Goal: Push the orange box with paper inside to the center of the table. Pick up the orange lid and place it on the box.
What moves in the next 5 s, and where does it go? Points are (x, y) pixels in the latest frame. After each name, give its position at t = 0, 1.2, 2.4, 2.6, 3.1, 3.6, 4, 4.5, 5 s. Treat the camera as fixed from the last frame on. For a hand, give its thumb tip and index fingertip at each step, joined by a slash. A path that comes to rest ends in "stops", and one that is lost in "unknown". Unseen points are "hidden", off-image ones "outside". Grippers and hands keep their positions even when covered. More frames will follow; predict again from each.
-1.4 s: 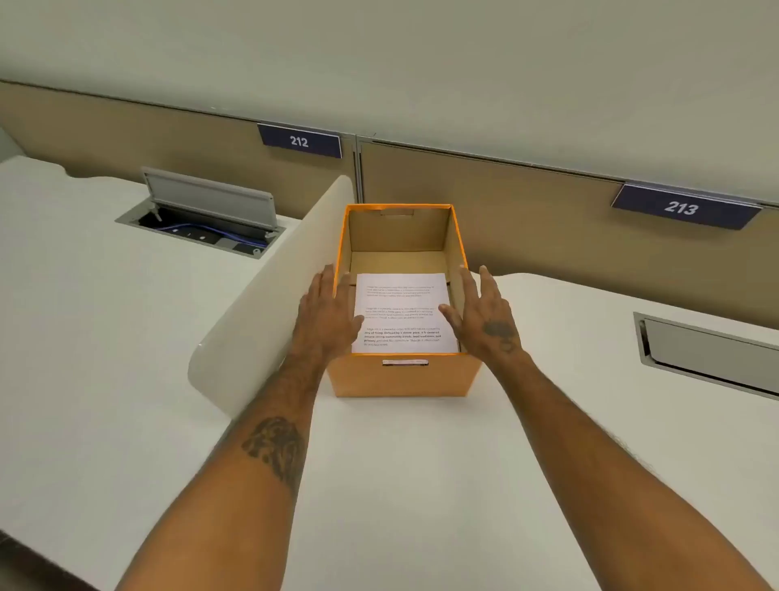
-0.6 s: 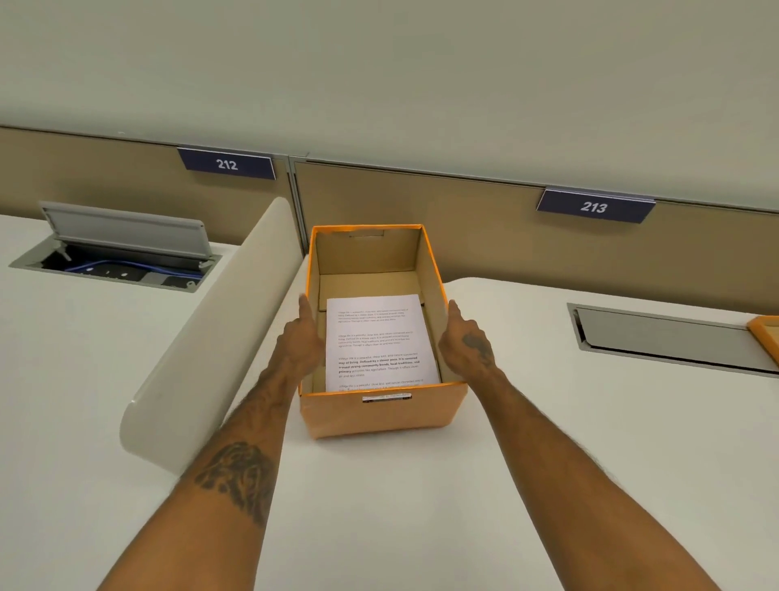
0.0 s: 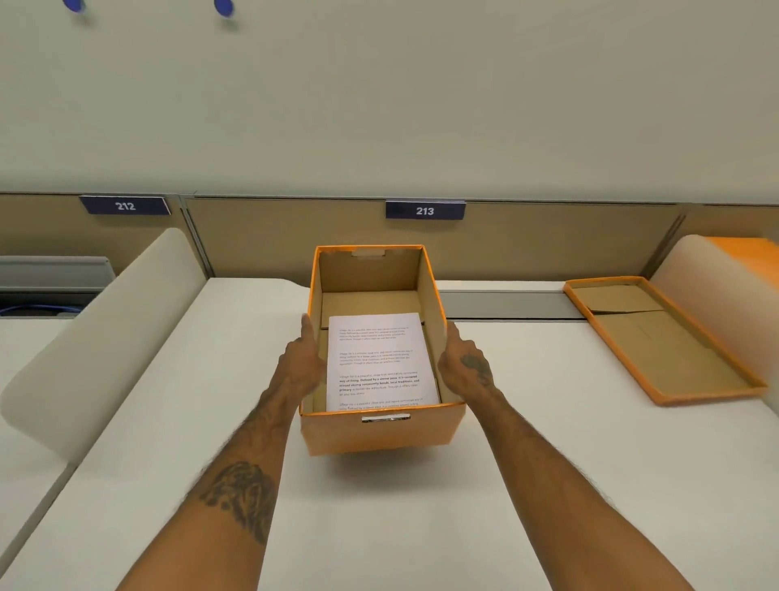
orange cardboard box: (379, 351) (458, 409) (430, 397) stops
orange box lid: (661, 338) (661, 338) (661, 338) (661, 338) (661, 338) (661, 338) (590, 362) (586, 363) (585, 279)
left hand: (324, 360)/(304, 314) (406, 422)/(393, 373) (549, 345)/(525, 301) (583, 334)/(557, 298) (642, 338)/(610, 312) (645, 352)/(618, 328) (625, 354)/(599, 330) (596, 344)/(594, 339) (637, 274)/(595, 279)
right hand: (450, 352)/(452, 326) (540, 423)/(551, 386) (631, 367)/(656, 331) (669, 358)/(690, 329) (710, 360)/(719, 344) (704, 368)/(711, 352) (710, 361)/(719, 351) (724, 370)/(715, 373) (716, 273)/(719, 269)

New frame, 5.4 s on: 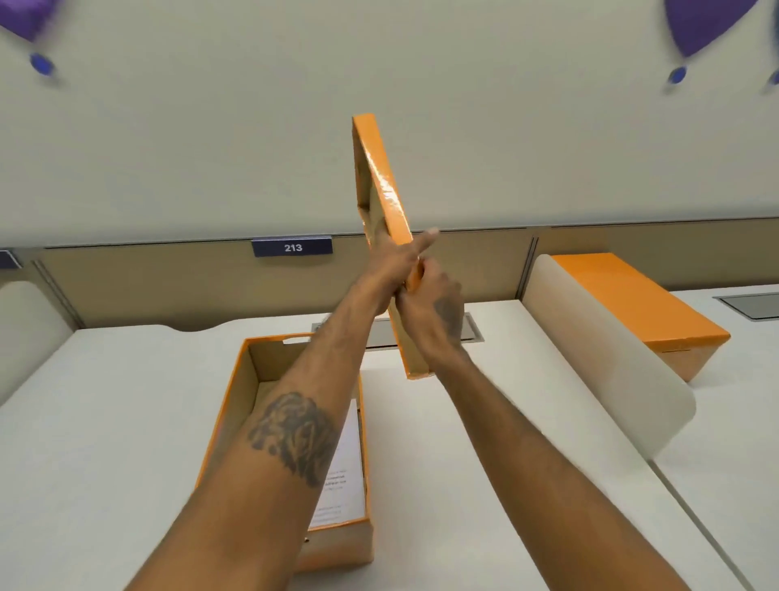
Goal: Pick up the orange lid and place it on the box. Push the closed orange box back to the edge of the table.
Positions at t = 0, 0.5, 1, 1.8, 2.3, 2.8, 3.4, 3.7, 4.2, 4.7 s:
orange cardboard box: (298, 451) (298, 451) (298, 451) (298, 451) (298, 451) (298, 451) (298, 451) (316, 549) (271, 499) (153, 469)
orange box lid: (389, 238) (345, 306) (292, 383) (286, 417) (285, 429) (287, 431) (282, 431) (282, 430) (234, 386) (93, 360)
left hand: (437, 227)/(403, 221) (286, 274)/(282, 256) (212, 359)/(223, 350) (217, 391)/(226, 389) (215, 409)/(220, 404) (216, 413)/(222, 407) (238, 432)/(207, 409) (251, 451)/(217, 419) (198, 409)/(168, 384) (48, 377)/(30, 358)
right hand: (401, 273)/(407, 270) (411, 300)/(443, 288) (345, 367)/(373, 352) (328, 393)/(357, 383) (331, 407)/(356, 396) (341, 407)/(363, 402) (339, 410)/(367, 394) (330, 426)/(363, 408) (281, 383)/(309, 368) (141, 352)/(184, 340)

